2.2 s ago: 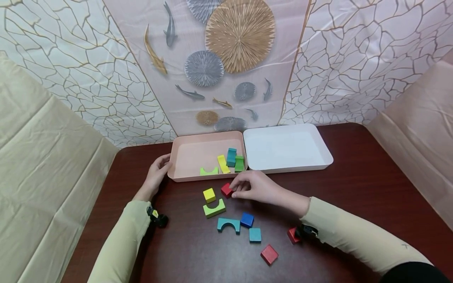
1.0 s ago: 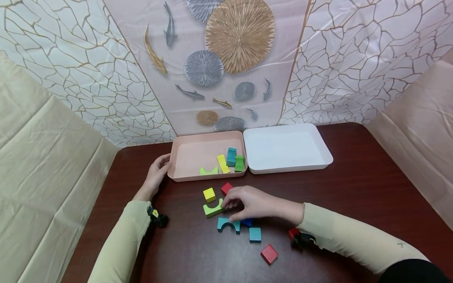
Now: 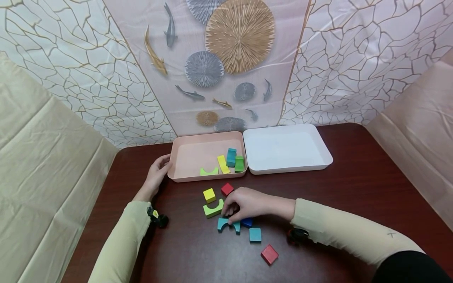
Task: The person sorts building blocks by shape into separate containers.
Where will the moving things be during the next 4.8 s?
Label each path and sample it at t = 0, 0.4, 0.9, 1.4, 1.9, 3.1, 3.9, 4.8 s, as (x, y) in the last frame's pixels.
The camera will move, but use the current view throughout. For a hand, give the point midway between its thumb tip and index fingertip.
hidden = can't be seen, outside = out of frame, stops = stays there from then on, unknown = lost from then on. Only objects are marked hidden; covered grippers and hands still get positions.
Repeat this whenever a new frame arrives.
teal arch block: (229, 224) (229, 224) (229, 224) (230, 225) (230, 224) (230, 212) (229, 193) (227, 172)
right hand: (230, 219) (231, 221) (232, 221) (232, 221) (232, 220) (232, 206) (232, 188) (231, 169)

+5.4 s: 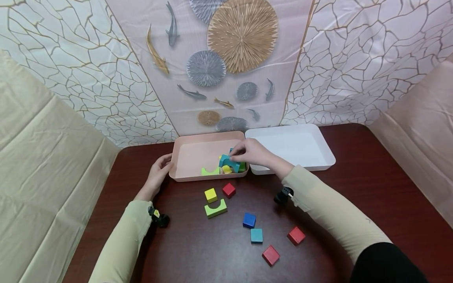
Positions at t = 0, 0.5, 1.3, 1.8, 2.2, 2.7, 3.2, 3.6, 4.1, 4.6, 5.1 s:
teal arch block: (229, 163) (227, 158) (220, 159) (219, 161) (219, 162) stops
right hand: (234, 158) (232, 154) (224, 155) (223, 157) (223, 158) (224, 157) (226, 157) (228, 157) (228, 158) (228, 166) (227, 175)

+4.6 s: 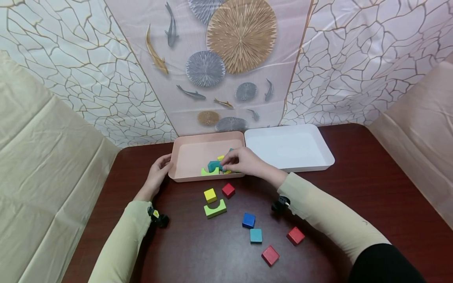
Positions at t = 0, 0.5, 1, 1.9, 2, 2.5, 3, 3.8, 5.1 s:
right hand: (227, 166) (226, 175) (227, 184) (228, 197) (228, 197) (227, 200) (226, 202) stops

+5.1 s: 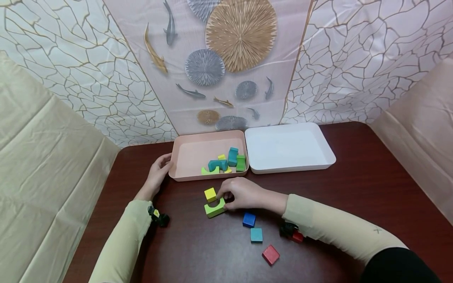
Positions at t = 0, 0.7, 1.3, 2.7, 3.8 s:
lime green arch block: (215, 209) (214, 207) (213, 201) (218, 171) (221, 156)
right hand: (225, 202) (224, 199) (222, 193) (229, 166) (232, 150)

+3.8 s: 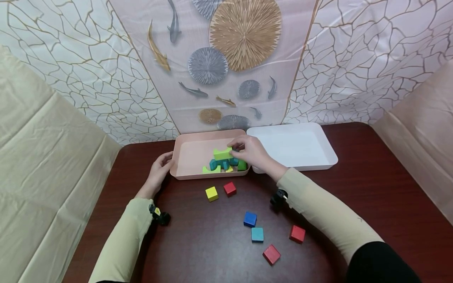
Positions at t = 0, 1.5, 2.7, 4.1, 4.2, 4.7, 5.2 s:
right hand: (233, 149) (232, 146) (233, 145) (249, 141) (252, 140) (267, 138) (283, 135)

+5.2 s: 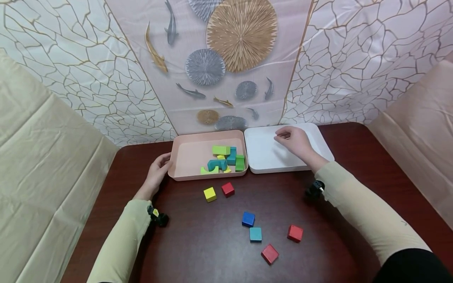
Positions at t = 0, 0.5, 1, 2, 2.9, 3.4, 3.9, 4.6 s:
left hand: (178, 156) (177, 156) (177, 155) (178, 155) (178, 156) (177, 157) (175, 162) (171, 169)
right hand: (280, 136) (294, 132) (309, 132) (327, 136) (325, 140) stops

